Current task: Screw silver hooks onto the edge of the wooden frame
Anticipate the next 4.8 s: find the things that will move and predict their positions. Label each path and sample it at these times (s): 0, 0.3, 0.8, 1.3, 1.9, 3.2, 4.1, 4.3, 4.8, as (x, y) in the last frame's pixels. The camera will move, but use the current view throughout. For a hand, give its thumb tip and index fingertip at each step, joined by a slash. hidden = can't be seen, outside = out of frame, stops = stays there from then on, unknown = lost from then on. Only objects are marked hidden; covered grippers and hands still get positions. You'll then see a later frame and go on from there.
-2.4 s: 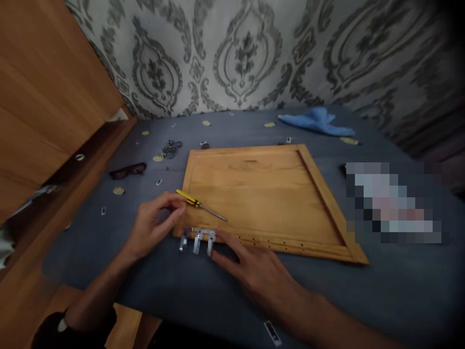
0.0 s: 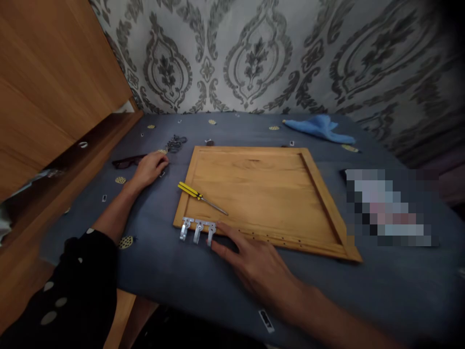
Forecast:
small screw: hidden (171, 153) (218, 222) (219, 223) (221, 226) (221, 225) (222, 225) (222, 226) hidden
left hand: (171, 162)/(169, 156) (174, 155)/(170, 154) (218, 223)/(219, 227) (220, 225)/(213, 228) (220, 226)/(215, 229) (222, 225)/(214, 227) (223, 226)/(217, 228) (222, 223)/(218, 227) (217, 242)/(224, 219)
right hand: (236, 249)/(207, 238) (235, 248)/(212, 241) (230, 252)/(212, 241) (228, 251)/(213, 241) (229, 250)/(214, 241) (227, 250)/(213, 241) (231, 249)/(214, 242) (229, 250)/(214, 242) (227, 251)/(212, 240)

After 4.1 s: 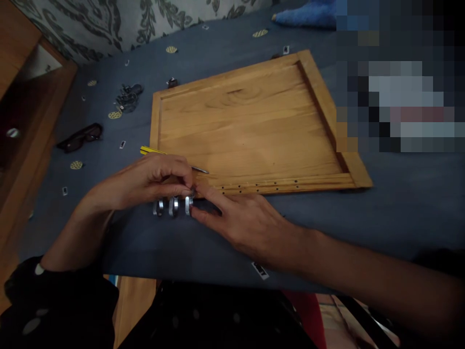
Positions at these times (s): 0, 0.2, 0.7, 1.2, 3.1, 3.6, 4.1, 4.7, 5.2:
small screw: (193, 191) (193, 192) hidden hidden hidden hidden hidden (195, 201) (189, 194)
left hand: (193, 191)/(188, 195) (192, 188)/(189, 193) (188, 213)/(196, 182) (188, 211)/(195, 184) (188, 212)/(191, 196) (188, 211)/(190, 197) (189, 214)/(190, 197) (188, 215)/(188, 190) (187, 212)/(186, 188)

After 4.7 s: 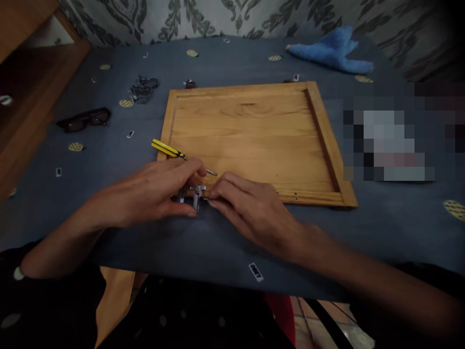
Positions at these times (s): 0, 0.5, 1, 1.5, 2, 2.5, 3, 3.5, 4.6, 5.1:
small screw: (206, 199) (199, 192) (195, 188) hidden hidden hidden hidden hidden hidden hidden
left hand: (199, 211)/(200, 186) (198, 208)/(199, 185) (196, 210)/(204, 181) (200, 210)/(209, 176) (201, 211)/(208, 174) (200, 209)/(207, 175) (199, 211)/(208, 173) (197, 207)/(200, 192) (197, 208)/(203, 190) (173, 155)/(166, 149)
right hand: (212, 198)/(212, 205) (203, 190)/(203, 195) (198, 188)/(202, 194) (194, 186)/(195, 189) (216, 210)/(201, 200) (213, 218)/(193, 199) stops

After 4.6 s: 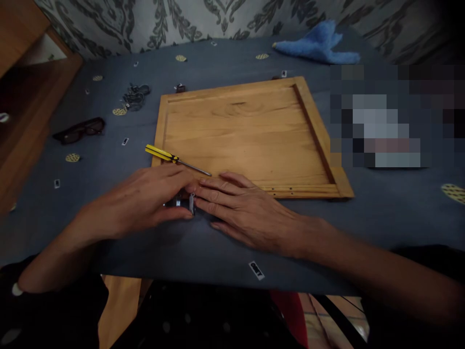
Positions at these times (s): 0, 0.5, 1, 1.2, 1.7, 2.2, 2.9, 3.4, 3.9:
yellow-handled screwdriver: (174, 159) (174, 159) (173, 161) (174, 161) (122, 126) (146, 148) (157, 156) (172, 153) (165, 163)
left hand: (191, 209)/(197, 191) (163, 159)/(157, 154) (159, 160)/(162, 158) (159, 162)/(161, 157) (98, 93)/(103, 89) (141, 126)/(141, 115) (168, 156)/(162, 106) (195, 166)/(200, 104) (190, 179)/(172, 100)

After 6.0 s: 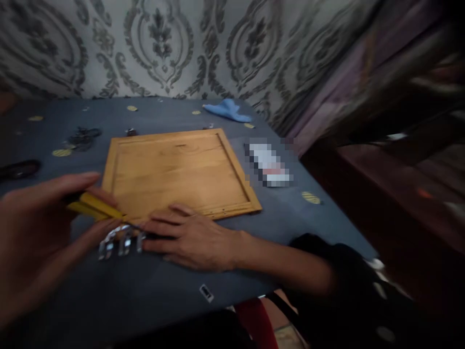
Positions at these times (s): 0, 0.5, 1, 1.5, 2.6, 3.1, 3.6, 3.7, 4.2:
yellow-handled screwdriver: (105, 210) (94, 210) (96, 209) (100, 209) hidden hidden (96, 209) (80, 210) (95, 212)
left hand: (114, 239)/(65, 191) (115, 218)/(77, 184) (116, 220)/(75, 183) (117, 219)/(83, 184) unknown

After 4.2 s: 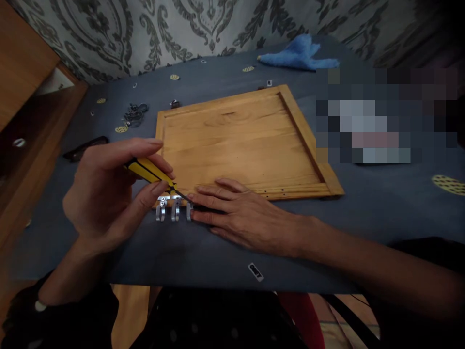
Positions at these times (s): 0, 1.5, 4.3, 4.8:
yellow-handled screwdriver: (158, 176) (154, 173) (151, 146) hidden
left hand: (167, 183)/(154, 143) (166, 184)/(133, 139) (149, 128)/(164, 111) unknown

